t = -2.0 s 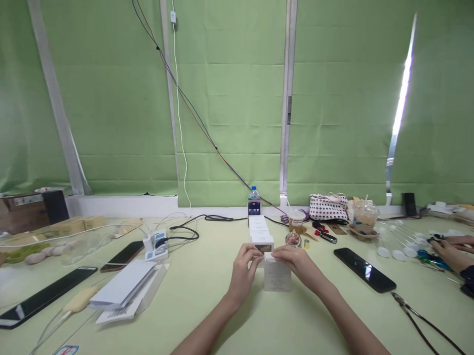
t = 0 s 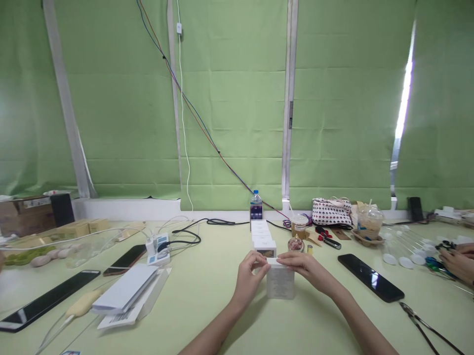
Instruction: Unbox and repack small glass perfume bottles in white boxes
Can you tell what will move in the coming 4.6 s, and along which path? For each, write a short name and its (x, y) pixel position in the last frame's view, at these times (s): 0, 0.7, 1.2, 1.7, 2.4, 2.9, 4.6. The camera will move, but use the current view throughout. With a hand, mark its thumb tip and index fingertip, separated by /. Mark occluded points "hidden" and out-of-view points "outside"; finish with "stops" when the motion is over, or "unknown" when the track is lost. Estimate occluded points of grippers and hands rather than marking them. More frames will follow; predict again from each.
white perfume box with pink flower picture: (281, 280) (282, 282) (281, 280) (276, 279) (276, 279) (289, 294) (267, 269)
left hand: (270, 264)/(268, 269) (274, 274)/(277, 259) (271, 272)/(277, 257) (266, 271)/(276, 259) (273, 274)/(269, 255) (282, 302)/(286, 289) (273, 278)/(261, 249)
right hand: (285, 265)/(275, 263) (287, 264)/(275, 262) (288, 266)/(277, 262) (291, 268)/(280, 265) (290, 267)/(281, 262) (284, 287)/(276, 272) (267, 277)/(272, 248)

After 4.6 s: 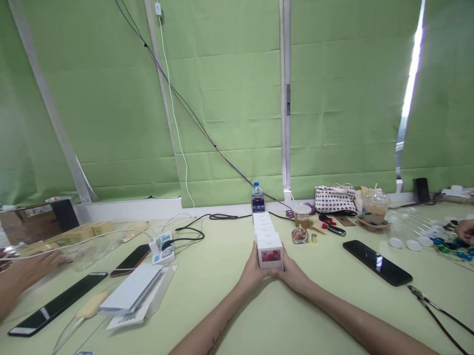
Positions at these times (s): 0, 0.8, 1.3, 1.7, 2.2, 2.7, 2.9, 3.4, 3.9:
white perfume box with pink picture and open flap: (144, 304) (144, 304) (144, 304) (144, 304) (149, 302) (233, 289) (234, 287) (224, 287) (224, 287)
folded white cardboard insert: (132, 287) (132, 287) (132, 287) (132, 287) (132, 291) (224, 276) (225, 273) (212, 257) (200, 273)
left hand: (277, 269)/(264, 240) (272, 262)/(265, 240) (259, 278)/(256, 257) (245, 307)/(242, 287) (154, 291)/(124, 280) (217, 295)/(215, 264) (223, 286)/(218, 259) (214, 268)/(205, 257) (206, 267)/(202, 256)
right hand: (271, 268)/(275, 239) (265, 261)/(265, 244) (277, 275)/(279, 251) (277, 337)/(270, 297) (278, 345)/(270, 306) (276, 339)/(269, 300) unknown

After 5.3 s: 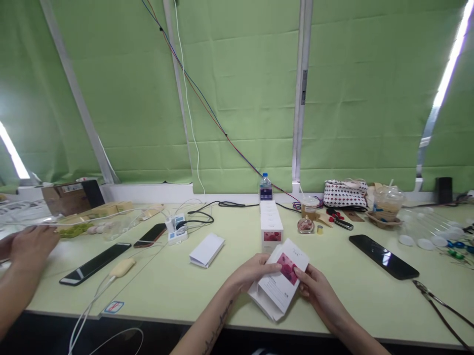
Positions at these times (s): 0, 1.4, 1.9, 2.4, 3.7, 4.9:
white perfume box with pink picture and open flap: (281, 279) (265, 272) (241, 256) stops
folded white cardboard insert: (207, 249) (207, 249) (209, 246) (213, 249) (282, 253) (281, 255)
left hand: (280, 264)/(286, 267) (256, 254)/(253, 261) (216, 253)/(203, 236) (211, 256)/(206, 247) (275, 252)/(276, 247) (271, 250)/(271, 258)
right hand: (295, 267)/(289, 262) (298, 265)/(297, 276) (267, 319)/(258, 301) (267, 306)/(254, 301) unknown

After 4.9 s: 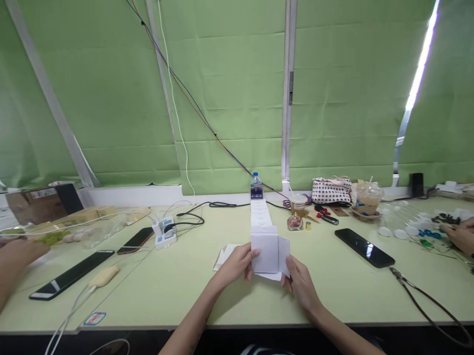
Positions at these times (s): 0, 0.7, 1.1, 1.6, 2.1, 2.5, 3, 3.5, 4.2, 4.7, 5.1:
folded white cardboard insert: (269, 254) (269, 260) (268, 260) (274, 264) (279, 259) (277, 261) (275, 260) (271, 264) (273, 266) (273, 276) (275, 275)
left hand: (260, 250)/(260, 258) (260, 253)/(263, 237) (262, 251)/(265, 243) (266, 256)/(268, 253) (262, 273)/(262, 265) (257, 265)/(260, 252) (266, 250)/(271, 247) (260, 244)/(264, 249) (264, 252)/(266, 258) (261, 270)/(259, 276) (263, 268)/(266, 273)
right hand: (287, 257)/(282, 274) (283, 253)/(275, 256) (284, 256)/(283, 253) (289, 258)/(280, 253) (293, 251)/(286, 251) (291, 254)/(284, 252) (291, 253)/(286, 241) (280, 271)/(277, 251) (280, 277)/(272, 256) unknown

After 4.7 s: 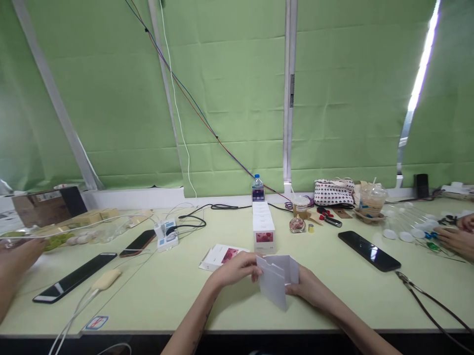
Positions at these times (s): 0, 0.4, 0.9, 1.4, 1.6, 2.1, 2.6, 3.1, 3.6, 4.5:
white perfume box with pink picture and open flap: (222, 256) (222, 256) (222, 256) (222, 256) (222, 256) (222, 256) (222, 256) (231, 259) (234, 259) (256, 253)
folded white cardboard insert: (277, 278) (279, 277) (279, 271) (276, 268) (276, 269) (276, 270) (278, 268) (291, 283) (304, 269) (294, 264)
left hand: (264, 272)/(263, 278) (267, 270)/(269, 275) (268, 259)/(267, 265) (265, 254)/(265, 259) (265, 255)/(263, 262) (265, 257)/(264, 264) (266, 261)/(271, 258) (231, 278)/(236, 238) (242, 284)/(246, 247) (264, 253)/(250, 226)

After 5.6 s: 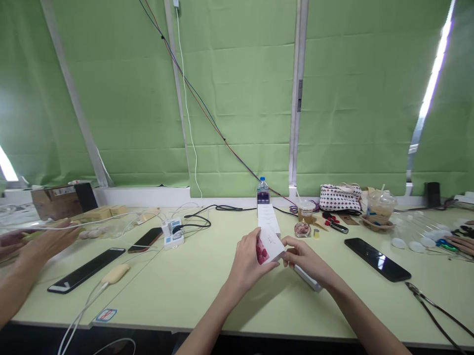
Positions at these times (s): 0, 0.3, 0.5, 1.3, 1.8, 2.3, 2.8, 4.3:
white perfume box with pink picture and open flap: (269, 247) (274, 263) (278, 262) (278, 255) (275, 258) (300, 265) (276, 246) (278, 268)
left hand: (277, 264)/(263, 231) (269, 246)/(265, 231) (272, 254)/(270, 234) (271, 251)/(264, 230) (266, 243)/(267, 230) (283, 288)/(291, 253) (268, 254)/(268, 234) (280, 298)/(288, 243)
right hand: (279, 253)/(279, 255) (291, 233)/(290, 242) (293, 231)/(292, 241) (291, 232)/(284, 234) (290, 233)/(287, 235) (285, 240)/(280, 247) (288, 235)/(281, 240) (289, 242)/(274, 243)

